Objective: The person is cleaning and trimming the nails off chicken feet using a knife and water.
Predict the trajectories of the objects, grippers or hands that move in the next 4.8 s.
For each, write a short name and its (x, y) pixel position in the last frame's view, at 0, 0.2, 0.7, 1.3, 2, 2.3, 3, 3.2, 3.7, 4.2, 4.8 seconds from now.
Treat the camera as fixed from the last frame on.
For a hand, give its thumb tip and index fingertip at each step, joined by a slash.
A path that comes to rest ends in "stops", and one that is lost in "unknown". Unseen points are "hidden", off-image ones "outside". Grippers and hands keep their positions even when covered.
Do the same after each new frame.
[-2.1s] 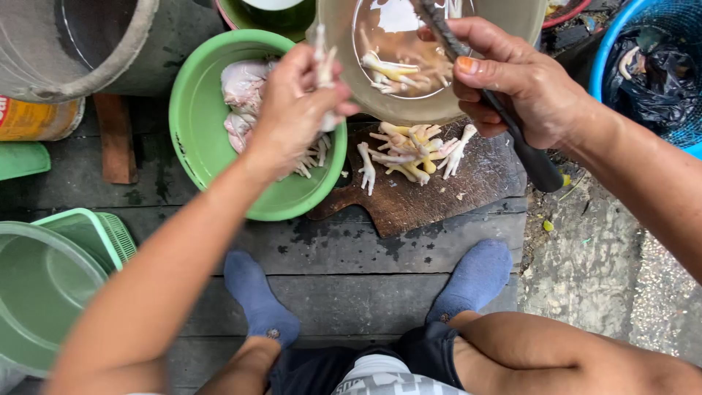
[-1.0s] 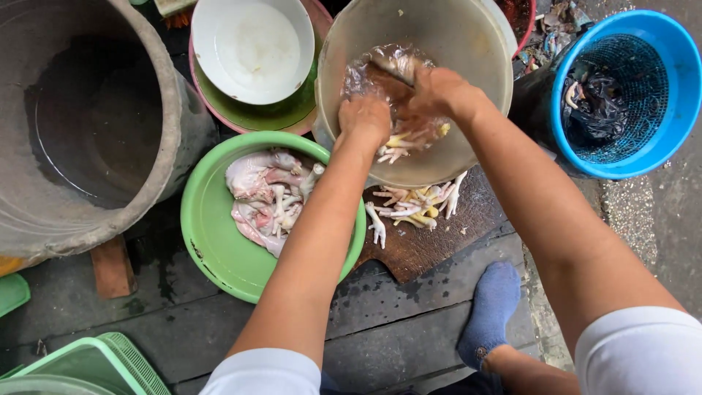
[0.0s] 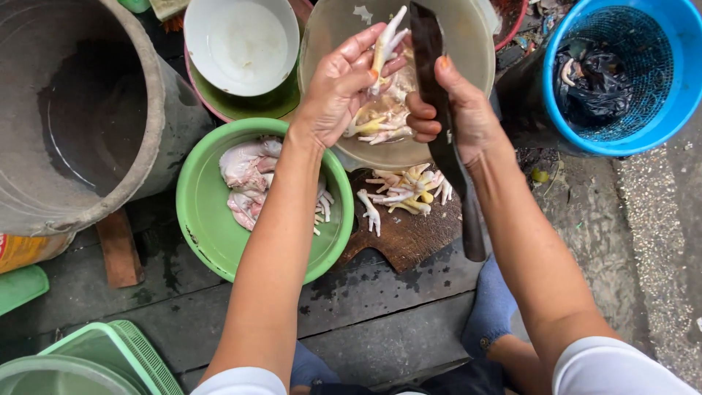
large dark knife: (445, 134) (423, 138) (396, 156) (397, 150) (406, 158) (401, 164) (426, 152) (405, 162) (401, 157) (412, 150) (402, 163)
pale chicken foot: (384, 46) (370, 57) (352, 50) (346, 58) (332, 79) (334, 75) (340, 78) (342, 79) (344, 81) (348, 86) (349, 79)
left hand: (376, 72)/(383, 25) (362, 78)/(364, 35) (355, 93)/(328, 24) (350, 94)/(331, 34) (318, 63)/(321, 41) (322, 78)/(329, 54) (339, 98)/(337, 63) (341, 93)/(337, 58) (347, 102)/(348, 82) (348, 107)/(359, 91) (346, 98)/(346, 95)
right hand: (452, 55)/(414, 70) (439, 62)/(398, 61) (369, 128)/(368, 64) (367, 121)/(370, 58) (383, 131)/(356, 69) (359, 153)/(350, 87) (405, 100)/(371, 70) (375, 130)/(362, 73) (377, 129)/(357, 75) (389, 125)/(363, 77) (353, 155)/(352, 75)

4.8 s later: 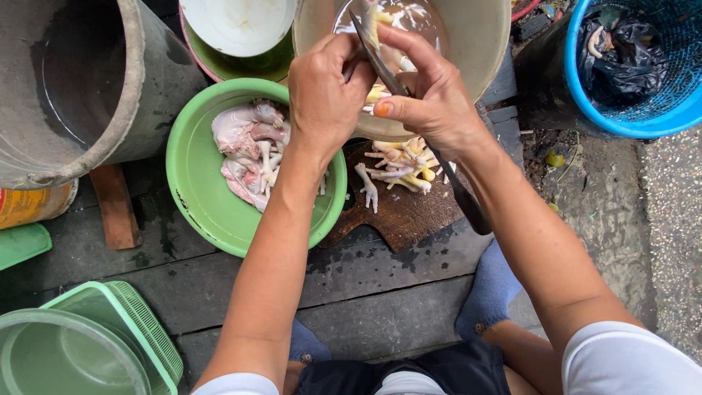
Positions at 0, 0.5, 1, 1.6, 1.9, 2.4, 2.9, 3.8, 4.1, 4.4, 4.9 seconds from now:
large dark knife: (419, 127) (433, 119) (428, 127) (435, 120) (460, 117) (481, 109) (484, 105) (419, 117) (418, 121) (418, 128) (423, 123)
pale chicken foot: (370, 33) (367, 46) (358, 40) (320, 19) (356, 28) (388, 36) (396, 45) (365, 53) (360, 56) (357, 42) (357, 47)
left hand: (366, 56)/(366, 53) (359, 65)/(372, 71) (364, 56)/(375, 52) (338, 45)/(327, 28) (338, 58)/(350, 43) (384, 54)/(387, 35) (393, 50)/(395, 44) (359, 44)/(363, 18) (350, 41)/(352, 9) (340, 40)/(343, 20) (337, 51)/outside
right hand: (368, 115)/(373, 29) (425, 80)/(384, 52) (410, 82)/(375, 42) (431, 59)/(389, 31) (463, 29)/(419, 16) (512, 9)/(459, 27) outside/(488, 5) (385, 65)/(376, 11) (392, 57)/(367, 22) (393, 50)/(367, 34) (402, 45)/(369, 23)

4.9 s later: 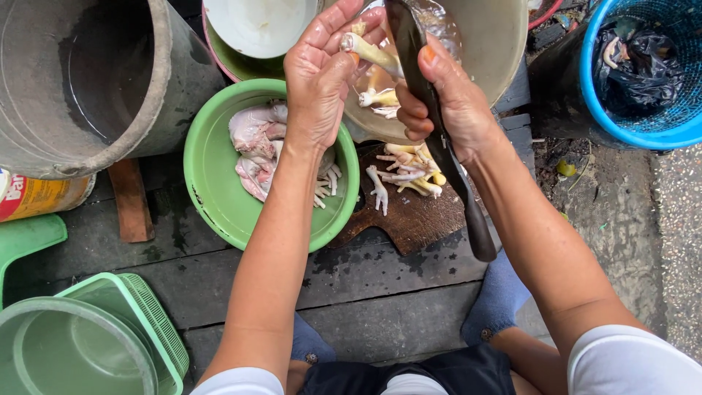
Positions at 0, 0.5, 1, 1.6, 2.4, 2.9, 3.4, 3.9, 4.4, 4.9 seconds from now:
large dark knife: (438, 129) (434, 128) (438, 131) (436, 142) (426, 137) (436, 137) (468, 128) (499, 121) (476, 120) (454, 131)
pale chicken foot: (373, 54) (368, 45) (362, 42) (368, 42) (375, 35) (375, 39) (368, 44) (406, 58) (384, 41) (367, 52)
pale yellowish chicken foot: hidden hidden hidden hidden hidden hidden hidden hidden (413, 42) (397, 32)
left hand: (353, 57)/outside (354, 49)/outside (341, 41)/outside (367, 60)/outside (377, 53)/(371, 5) (369, 72)/(377, 12) (348, 56)/outside (406, 70)/(408, 51) (415, 63)/(413, 47) (391, 57)/(395, 53)
right hand: (420, 53)/(387, 30) (418, 55)/(384, 50) (419, 55)/(393, 58) (417, 74)/(386, 51) (382, 107)/(380, 39) (405, 81)/(384, 43) (440, 40)/(433, 8) (502, 25)/(492, 48) (455, 57)/(450, 11) (417, 72)/(421, 7)

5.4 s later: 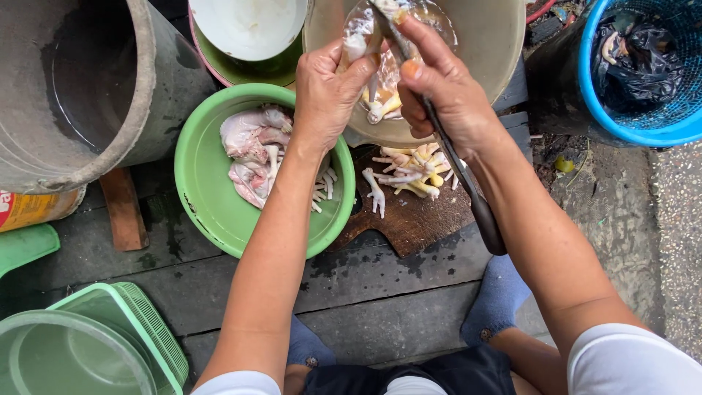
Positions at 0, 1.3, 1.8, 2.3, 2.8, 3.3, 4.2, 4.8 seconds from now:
large dark knife: (437, 125) (441, 122) (442, 123) (420, 129) (448, 124) (442, 129) (435, 125) (413, 135)
pale chicken foot: (353, 55) (339, 69) (336, 73) (332, 69) (332, 73) (317, 81) (298, 65) (321, 65)
pale yellowish chicken foot: (378, 35) (365, 53) (365, 60) (360, 51) (358, 59) (344, 46) (320, 56) (350, 55)
left hand: (376, 57)/(379, 55) (362, 60)/(370, 39) (355, 58)/(367, 33) (352, 61)/(359, 55) (352, 55)/(363, 37) (337, 47)/(320, 31) (306, 20)/(311, 4) (340, 37)/(342, 18)
right hand: (407, 68)/(396, 18) (427, 47)/(395, 37) (426, 44)/(391, 35) (391, 99)/(388, 25) (432, 36)/(408, 35) (416, 61)/(388, 37) (375, 137)/(369, 46) (380, 114)/(368, 48)

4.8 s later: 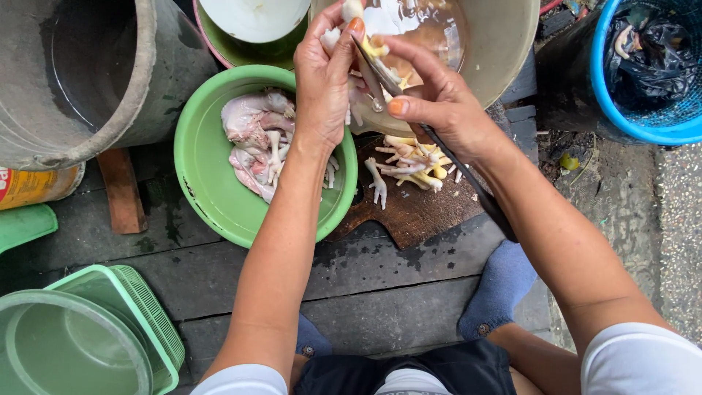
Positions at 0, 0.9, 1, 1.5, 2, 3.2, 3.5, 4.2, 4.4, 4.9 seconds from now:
large dark knife: (426, 129) (438, 122) (438, 120) (470, 106) (503, 103) (433, 117) (444, 118) (455, 113) (431, 122) (445, 122)
pale chicken foot: (335, 55) (353, 86) (360, 88) (360, 78) (361, 78) (359, 75) (356, 73) (355, 72) (353, 68) (357, 73)
pale yellowish chicken foot: (365, 46) (374, 50) (383, 44) (397, 36) (401, 35) (386, 41) (381, 47) (382, 46) (382, 38) (387, 51)
left hand: (355, 27)/(358, 8) (360, 40)/(367, 15) (367, 49)/(370, 13) (388, 63)/(392, 27) (386, 63)/(390, 26) (388, 60)/(387, 38) (384, 56)/(380, 31) (385, 57)/(382, 27) (390, 54)/(382, 40) (389, 55)/(387, 38)
right hand: (394, 106)/(384, 40) (391, 105)/(387, 47) (395, 96)/(392, 43) (444, 41)/(435, 18) (496, 4)/(496, 24) (391, 80)/(403, 8) (412, 73)/(402, 13) (431, 49)/(413, 7) (388, 94)/(397, 22) (430, 44)/(401, 26)

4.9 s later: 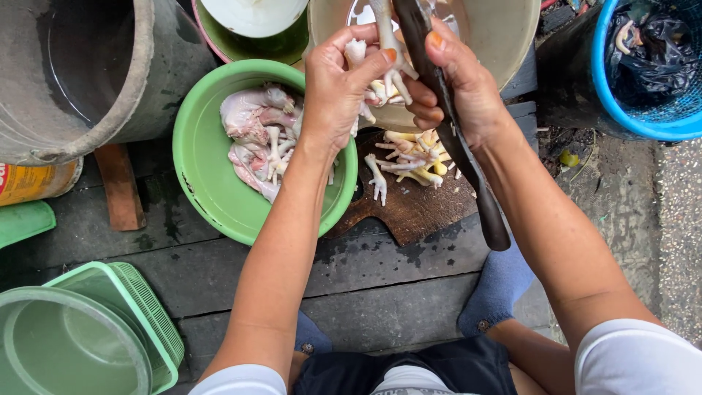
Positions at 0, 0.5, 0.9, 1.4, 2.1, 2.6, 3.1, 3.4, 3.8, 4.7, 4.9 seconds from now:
large dark knife: (446, 118) (440, 120) (483, 110) (431, 133) (503, 107) (509, 99) (506, 100) (467, 108) (481, 93) (439, 98) (480, 93)
pale chicken foot: (358, 68) (356, 65) (356, 87) (359, 57) (405, 21) (426, 4) (404, 31) (388, 35) (377, 48) (348, 67) (348, 72)
pale yellowish chicken foot: (388, 46) (389, 37) (381, 46) (360, 22) hidden hidden (393, 63) (381, 75) (381, 83) (358, 90) (359, 98)
yellow chicken foot: hidden hidden hidden hidden hidden (451, 48) (439, 4) outside outside (388, 0) (382, 11)
left hand: (391, 50)/(388, 33) (391, 58)/(389, 30) (349, 37)/(390, 9) (298, 15)/outside (408, 10)/outside (429, 22)/(433, 18) (428, 16)/(431, 11) (417, 26)/(425, 9) (406, 38)/(409, 15) (372, 42)/(378, 20) (366, 47)/(369, 26)
right hand: (432, 39)/(404, 20) (413, 74)/(415, 1) (479, 10)/(450, 19) (394, 96)/(382, 45) outside/(491, 7) outside outside (431, 58)/outside (458, 6)/outside (394, 54)/outside outside

